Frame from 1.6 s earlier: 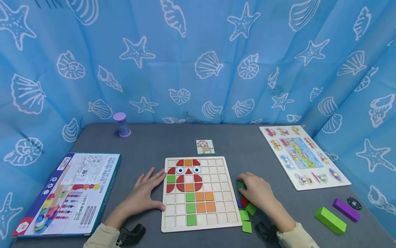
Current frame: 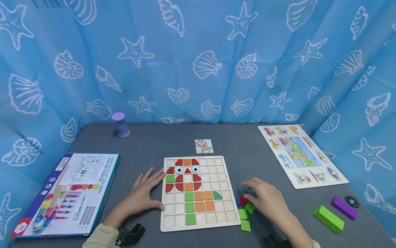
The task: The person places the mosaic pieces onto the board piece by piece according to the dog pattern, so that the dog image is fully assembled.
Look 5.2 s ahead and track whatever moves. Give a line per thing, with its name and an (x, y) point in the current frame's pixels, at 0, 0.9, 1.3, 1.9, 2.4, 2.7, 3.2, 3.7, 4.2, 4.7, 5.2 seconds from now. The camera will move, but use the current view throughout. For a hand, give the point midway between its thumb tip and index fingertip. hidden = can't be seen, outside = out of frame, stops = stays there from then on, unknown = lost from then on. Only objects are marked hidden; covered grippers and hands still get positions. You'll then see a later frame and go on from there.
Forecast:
light green square tile: (250, 207) (250, 207) (253, 203) (223, 203) (219, 204) stops
light green square tile: (246, 225) (246, 225) (246, 225) (246, 225) (246, 225) (246, 225) (246, 224) (246, 225) (246, 225) (226, 215) (221, 216)
right hand: (245, 193) (252, 211) (253, 208) (224, 206) (219, 209) (234, 211) (246, 229) (248, 228) (249, 230) (231, 218) (236, 206)

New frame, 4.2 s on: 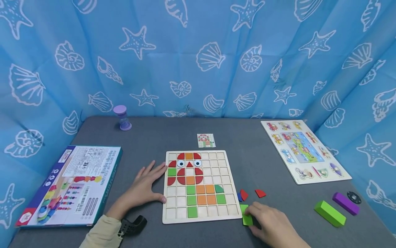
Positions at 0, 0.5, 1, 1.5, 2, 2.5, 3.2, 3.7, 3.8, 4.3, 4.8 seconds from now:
light green square tile: (247, 220) (228, 209) (223, 210) stops
light green square tile: (244, 209) (244, 209) (244, 209) (244, 209) (244, 209) (244, 209) (244, 209) (244, 209) (244, 209) (245, 209) (237, 184)
red quarter-circle tile: (244, 195) (244, 195) (244, 195) (244, 195) (245, 193) (222, 168) (206, 163) stops
right hand: (250, 225) (233, 212) (238, 201) (248, 195) (248, 195) (227, 172) (210, 166) (233, 166) (246, 172) (248, 209) (237, 187)

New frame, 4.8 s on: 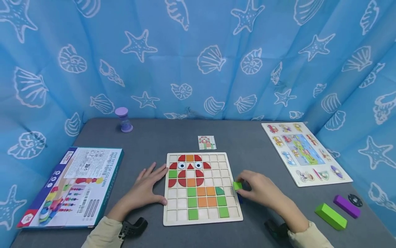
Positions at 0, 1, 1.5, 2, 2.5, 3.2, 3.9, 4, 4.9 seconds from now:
light green square tile: (238, 186) (208, 173) stops
red quarter-circle tile: hidden hidden (263, 194) (263, 197) (257, 199) (230, 183) (209, 181) stops
right hand: (238, 189) (225, 173) (265, 198) (263, 200) (259, 202) (233, 187) (215, 182) (221, 181) (212, 182)

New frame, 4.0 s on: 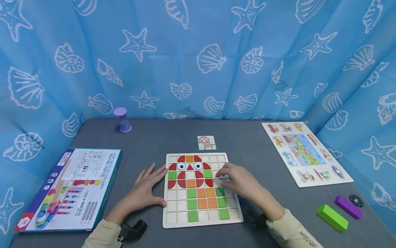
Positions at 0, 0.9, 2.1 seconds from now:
right hand: (221, 183) (213, 184) (241, 194)

